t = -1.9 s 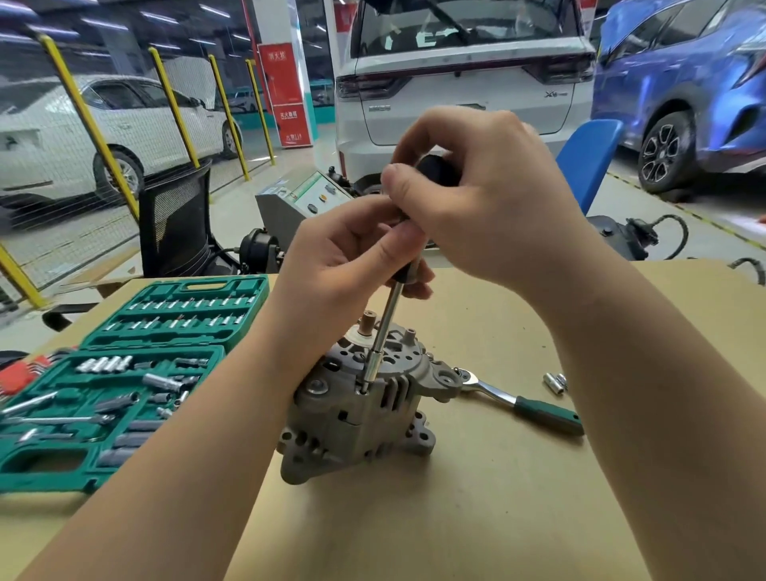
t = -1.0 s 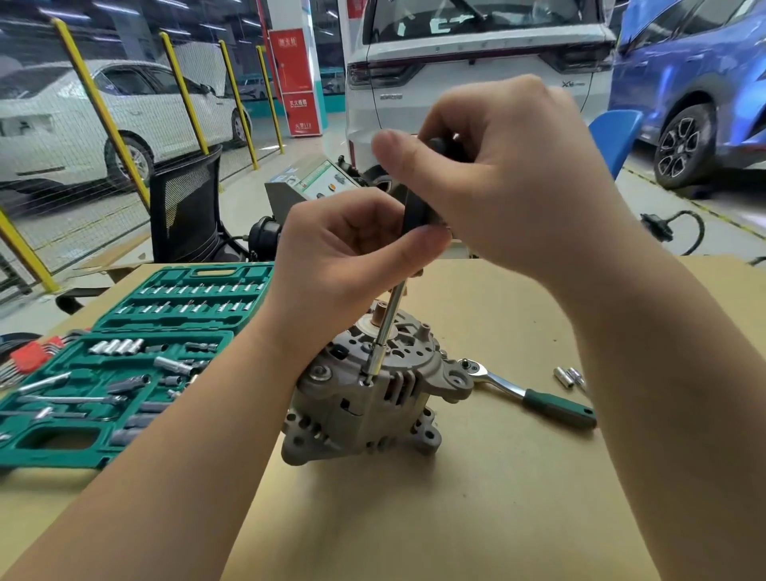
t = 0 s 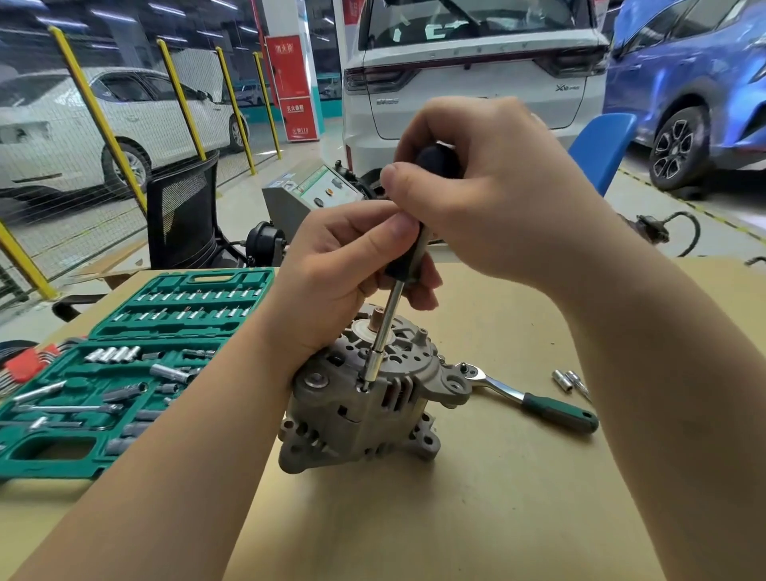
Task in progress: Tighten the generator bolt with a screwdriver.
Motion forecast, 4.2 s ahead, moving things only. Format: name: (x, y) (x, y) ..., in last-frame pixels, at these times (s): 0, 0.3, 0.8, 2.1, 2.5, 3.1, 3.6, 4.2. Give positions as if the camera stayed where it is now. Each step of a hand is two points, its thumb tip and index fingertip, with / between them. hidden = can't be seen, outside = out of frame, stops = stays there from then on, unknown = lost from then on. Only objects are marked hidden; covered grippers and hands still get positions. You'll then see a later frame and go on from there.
left hand: (415, 230)/(434, 237) (426, 248)/(434, 259) (428, 243)/(427, 236) (416, 221)/(420, 252) (411, 211)/(440, 244) (418, 215)/(446, 238) (421, 229)/(440, 236) (438, 232)/(429, 245)
right hand: (388, 167)/(399, 180) (376, 161)/(403, 181) (371, 156)/(410, 175) (364, 163)/(389, 167) (402, 179)/(397, 180) (412, 171)/(401, 172) (399, 181)/(403, 181) (413, 180)/(379, 116)

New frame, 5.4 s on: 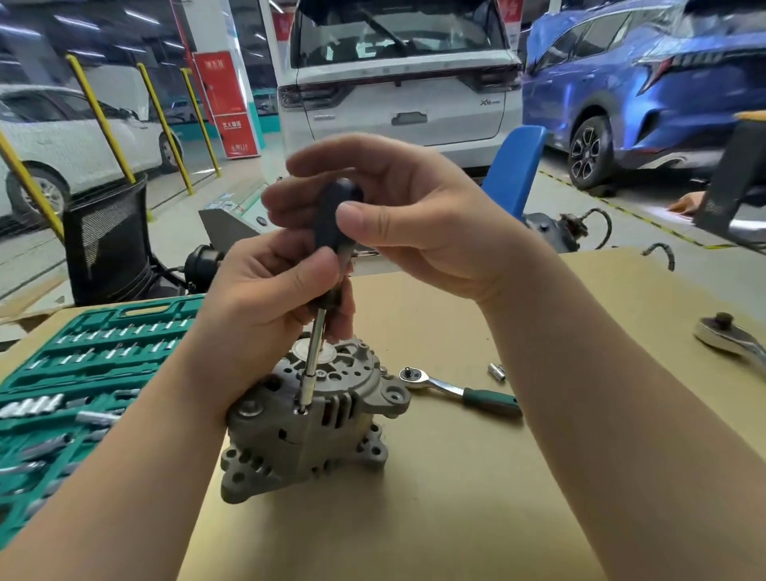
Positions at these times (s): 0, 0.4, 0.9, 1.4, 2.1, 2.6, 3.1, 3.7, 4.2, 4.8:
black-handled socket screwdriver: (326, 291) (336, 292) (330, 300) (318, 299) (308, 303) (309, 305) (305, 309) (302, 300) (320, 302) (316, 299)
gray metal generator: (310, 419) (310, 419) (292, 417) (293, 420) (278, 440) (281, 437) (270, 449) (276, 443) stops
left hand: (333, 259)/(344, 271) (325, 252)/(369, 260) (333, 282)/(353, 302) (330, 335)/(333, 341) (326, 312)/(345, 323) (324, 309)/(351, 301) (312, 325)/(342, 302) (315, 317)/(336, 307) (334, 327)/(347, 307) (335, 318)/(335, 299)
right hand: (338, 233)/(294, 184) (337, 217)/(340, 215) (308, 110)/(340, 210) (317, 166)/(282, 172) (307, 234)/(299, 188) (293, 263)/(324, 229) (295, 261)/(303, 220) (287, 256)/(301, 180) (297, 246)/(324, 208) (299, 243)/(326, 196)

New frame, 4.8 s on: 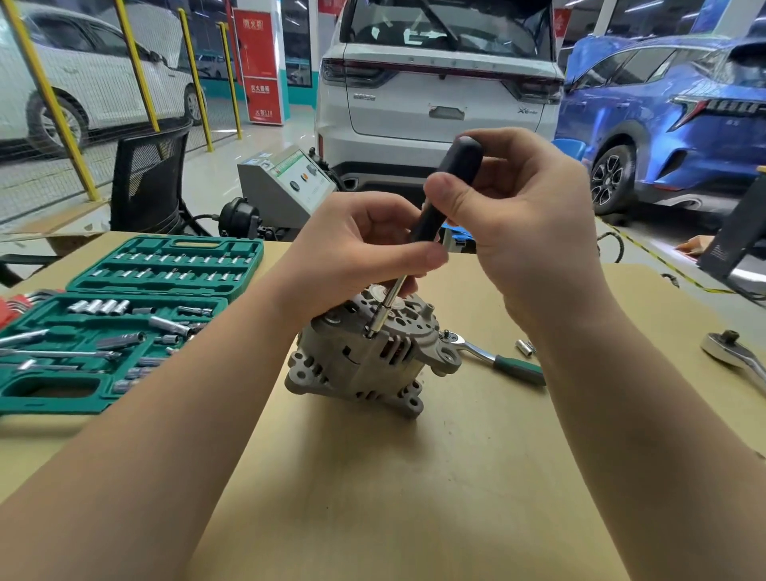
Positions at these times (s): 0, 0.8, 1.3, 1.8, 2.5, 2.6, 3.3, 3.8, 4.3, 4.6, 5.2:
left hand: (432, 256)/(427, 243) (422, 239)/(431, 245) (431, 234)/(430, 249) (427, 230)/(434, 232) (429, 236)/(436, 247) (431, 238)/(441, 249) (428, 250)/(440, 246) (426, 244)/(434, 251) (429, 245)/(429, 256) stops
right hand: (428, 183)/(456, 148) (429, 169)/(453, 152) (419, 162)/(457, 154) (424, 169)/(462, 152) (455, 178)/(440, 128) (453, 184)/(438, 138) (455, 185)/(444, 149) (443, 200)/(444, 153) (438, 197)/(433, 152) (413, 174)/(452, 173) (422, 173)/(457, 157)

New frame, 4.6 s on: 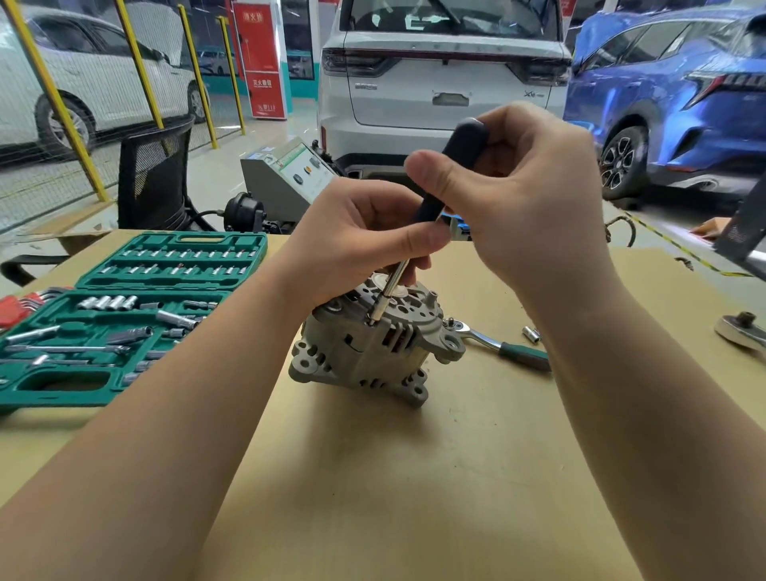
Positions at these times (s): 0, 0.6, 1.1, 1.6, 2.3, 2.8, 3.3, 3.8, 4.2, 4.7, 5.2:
left hand: (432, 237)/(439, 233) (431, 234)/(438, 229) (432, 231)/(442, 227) (437, 222)/(441, 220) (427, 223)/(433, 231) (432, 214)/(436, 227) (437, 222)/(440, 231) (435, 226)/(441, 226) (428, 210)/(442, 221) (425, 205)/(437, 228) (424, 223)/(434, 234)
right hand: (409, 155)/(450, 154) (418, 155)/(455, 137) (413, 156)/(455, 152) (424, 149)/(463, 143) (433, 145)/(440, 124) (432, 138)/(451, 129) (416, 157)/(445, 146) (413, 163)/(453, 160) (441, 165)/(446, 137) (453, 165)/(439, 123) (445, 157)/(443, 113)

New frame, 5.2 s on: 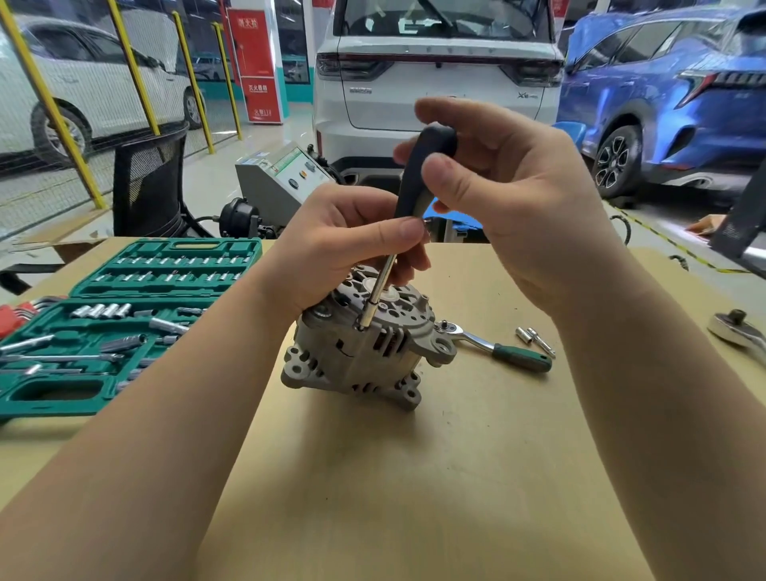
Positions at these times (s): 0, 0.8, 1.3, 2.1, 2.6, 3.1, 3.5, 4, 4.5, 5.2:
left hand: (411, 228)/(422, 239) (420, 221)/(427, 226) (420, 221)/(430, 226) (412, 220)/(430, 224) (416, 219)/(432, 219) (411, 216)/(435, 217) (414, 211)/(434, 219) (415, 215)/(434, 211) (421, 221)/(426, 210) (409, 223)/(429, 209)
right hand: (428, 163)/(426, 120) (402, 161)/(442, 156) (406, 162)/(444, 159) (428, 180)/(422, 144) (421, 186)/(427, 145) (416, 185)/(437, 152) (432, 169)/(426, 128) (416, 180)/(429, 138) (413, 171)/(435, 142) (426, 171)/(429, 121)

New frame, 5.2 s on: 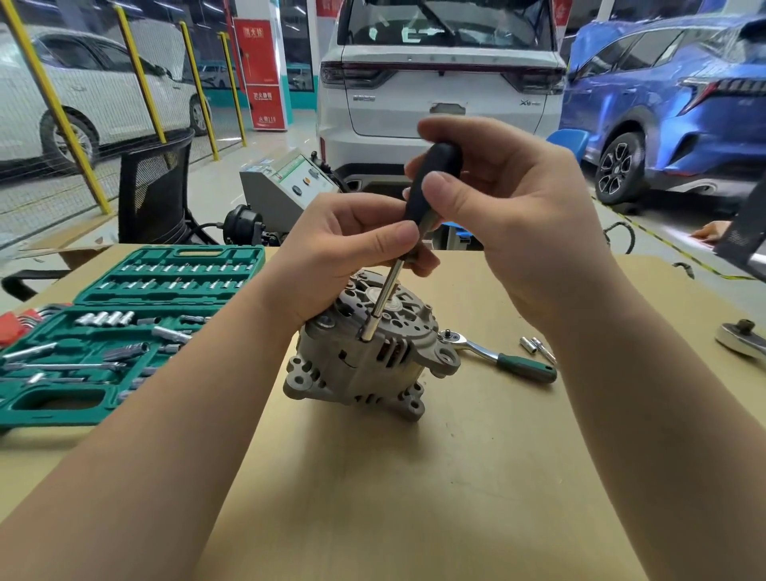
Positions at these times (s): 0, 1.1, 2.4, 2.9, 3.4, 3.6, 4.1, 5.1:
black-handled socket screwdriver: (408, 242) (410, 243) (412, 245) (418, 248) (401, 242) (390, 237) (410, 245) (413, 249)
left hand: (412, 234)/(432, 220) (420, 251)/(421, 241) (427, 246)/(420, 244) (425, 250)/(424, 236) (437, 264)/(429, 250) (420, 240)/(422, 251) (430, 247)/(423, 243) (424, 241)/(429, 253)
right hand: (429, 183)/(433, 133) (416, 173)/(430, 157) (405, 191)/(439, 171) (420, 177)/(436, 167) (416, 185)/(435, 161) (424, 175)/(433, 150) (419, 186)/(430, 151) (416, 178)/(449, 220)

